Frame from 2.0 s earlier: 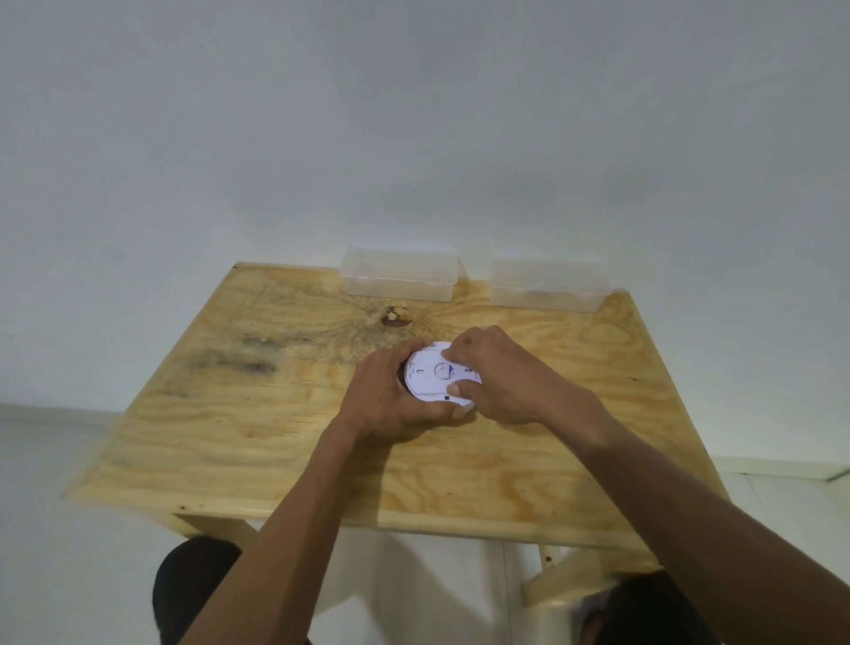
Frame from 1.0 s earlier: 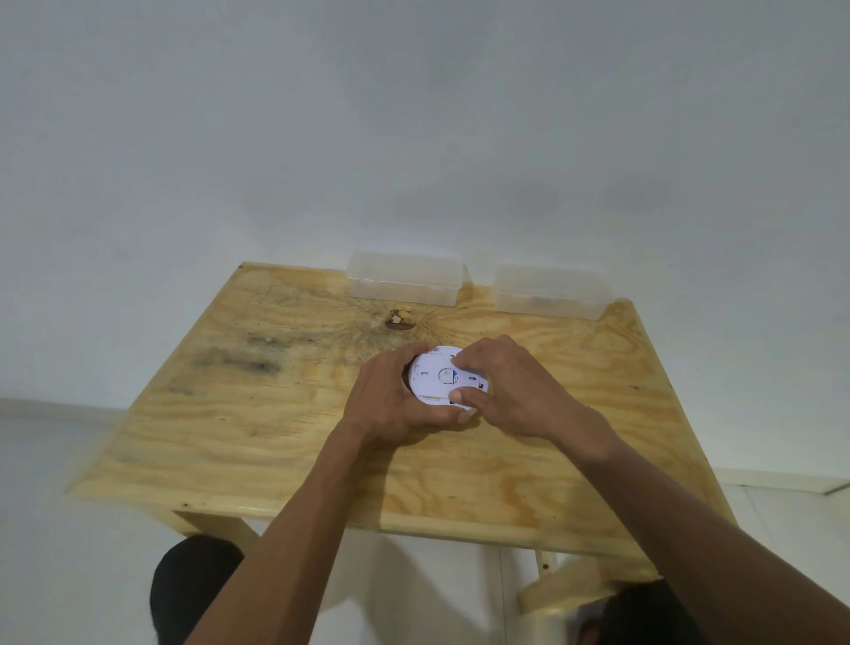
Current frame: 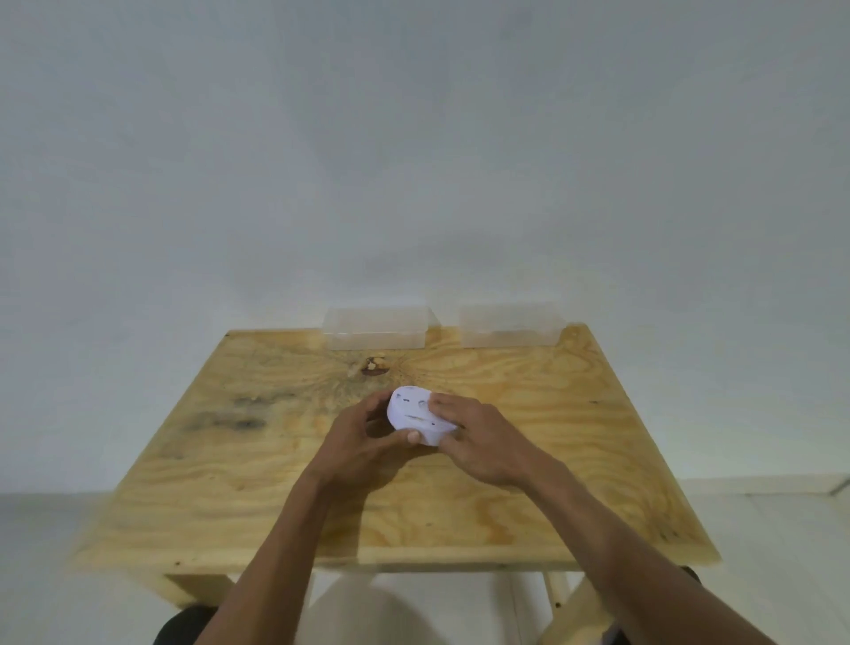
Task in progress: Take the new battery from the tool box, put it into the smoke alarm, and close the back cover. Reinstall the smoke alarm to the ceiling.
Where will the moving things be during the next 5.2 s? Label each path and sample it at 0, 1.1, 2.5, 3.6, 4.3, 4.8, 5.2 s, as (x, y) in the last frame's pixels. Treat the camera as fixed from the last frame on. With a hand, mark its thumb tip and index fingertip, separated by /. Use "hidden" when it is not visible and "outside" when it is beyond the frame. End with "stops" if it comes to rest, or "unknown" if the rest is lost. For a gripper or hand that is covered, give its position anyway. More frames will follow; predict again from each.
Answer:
round white smoke alarm: (422, 415) (434, 379) (433, 374) stops
left hand: (416, 442)/(414, 401) (407, 382)/(411, 367) (404, 377)/(412, 363) (407, 380)/(413, 367) (409, 377)/(413, 363) (414, 380)/(413, 361) (415, 383)/(414, 363)
right hand: (443, 437)/(434, 408) (464, 378)/(457, 369) (460, 378)/(458, 359) (463, 377)/(460, 364) (462, 387)/(467, 359) stops

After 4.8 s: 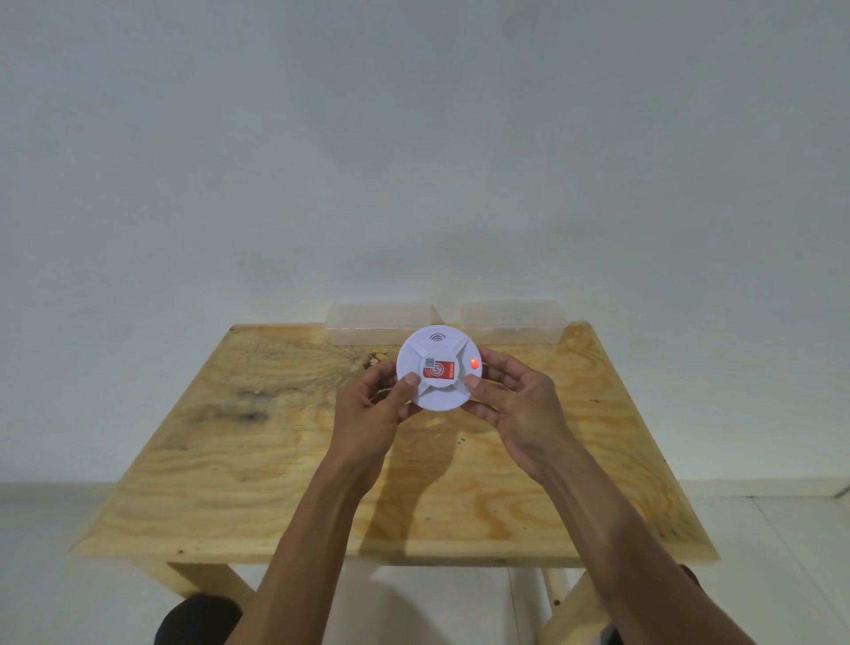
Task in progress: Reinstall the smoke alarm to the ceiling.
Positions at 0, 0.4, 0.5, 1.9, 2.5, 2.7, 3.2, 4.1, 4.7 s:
round white smoke alarm: (440, 367) (440, 369) (441, 369) (444, 367) (440, 349) (436, 325) (457, 70) outside outside
left hand: (415, 376)/(415, 357) (416, 379)/(416, 359) (418, 380)/(418, 361) (421, 377)/(421, 358) (416, 359)/(416, 344) (413, 333)/(412, 320) (424, 72)/(410, 43) outside outside
right hand: (466, 386)/(470, 357) (466, 385)/(470, 357) (467, 385)/(471, 357) (472, 382)/(474, 354) (468, 360)/(470, 335) (461, 333)/(466, 306) (496, 78)/(501, 49) outside outside

